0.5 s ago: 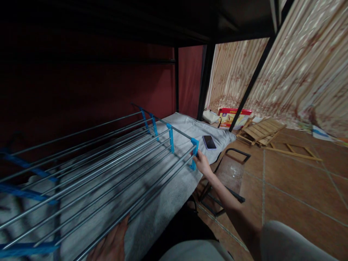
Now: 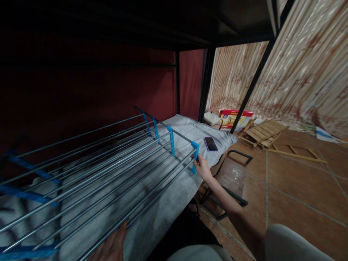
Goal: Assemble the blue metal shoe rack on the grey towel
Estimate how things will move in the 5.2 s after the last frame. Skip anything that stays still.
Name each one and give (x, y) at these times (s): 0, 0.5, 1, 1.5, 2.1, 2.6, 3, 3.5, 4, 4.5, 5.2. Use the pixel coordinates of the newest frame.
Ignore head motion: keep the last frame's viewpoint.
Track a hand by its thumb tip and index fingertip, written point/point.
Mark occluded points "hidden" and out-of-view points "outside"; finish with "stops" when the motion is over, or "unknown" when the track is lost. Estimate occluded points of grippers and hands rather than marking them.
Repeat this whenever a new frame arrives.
blue metal shoe rack: (119, 174) (119, 174) (127, 174) (129, 175) (127, 173) (128, 173) (128, 172) (128, 174) (126, 176) stops
right hand: (194, 161)/(192, 158) (194, 161)/(192, 156) (196, 163)/(197, 152) (126, 231)/(107, 234) (98, 255)/outside (96, 253)/outside (97, 252)/(79, 260) outside outside outside (171, 223)/(161, 219)

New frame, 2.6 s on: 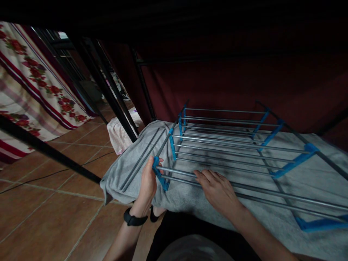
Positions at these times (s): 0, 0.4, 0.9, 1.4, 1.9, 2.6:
left hand: (152, 158)/(160, 162) (153, 159)/(162, 161) (151, 159)/(163, 159) (151, 157)/(163, 162) (146, 166)/(150, 165) (139, 174)/(138, 170)
right hand: (202, 181)/(194, 174) (202, 181)/(195, 175) (199, 182)/(195, 173) (198, 181)/(195, 176) (206, 213)/(195, 204) (230, 222)/(225, 209)

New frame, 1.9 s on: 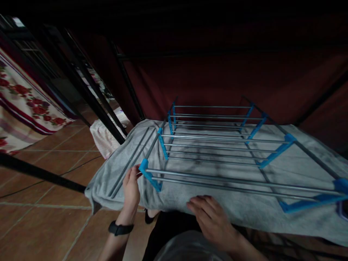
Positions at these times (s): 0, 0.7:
left hand: (134, 169)/(140, 167) (129, 177)/(128, 173)
right hand: (199, 211)/(187, 203) (223, 214)/(218, 202)

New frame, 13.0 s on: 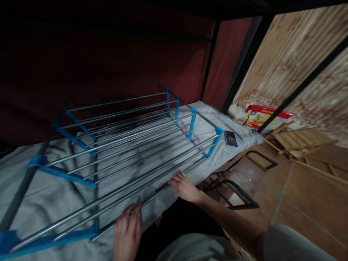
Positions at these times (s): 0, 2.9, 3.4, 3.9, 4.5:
right hand: (172, 187)/(169, 187) (173, 185)/(170, 184) (158, 203)/(150, 202) (117, 228)/(111, 233) (118, 229)/(102, 234)

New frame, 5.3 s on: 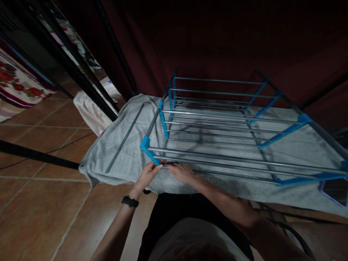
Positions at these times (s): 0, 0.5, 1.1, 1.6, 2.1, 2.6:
left hand: (163, 166)/(163, 164) (161, 166)/(162, 166) (161, 167)/(162, 167) (161, 167)/(163, 165) (159, 169)/(161, 164) (117, 159)/(114, 156)
right hand: (169, 171)/(162, 166) (169, 172)/(163, 166) (170, 173)/(164, 167) (169, 172)/(163, 166) (172, 173)/(168, 165) (208, 185)/(200, 176)

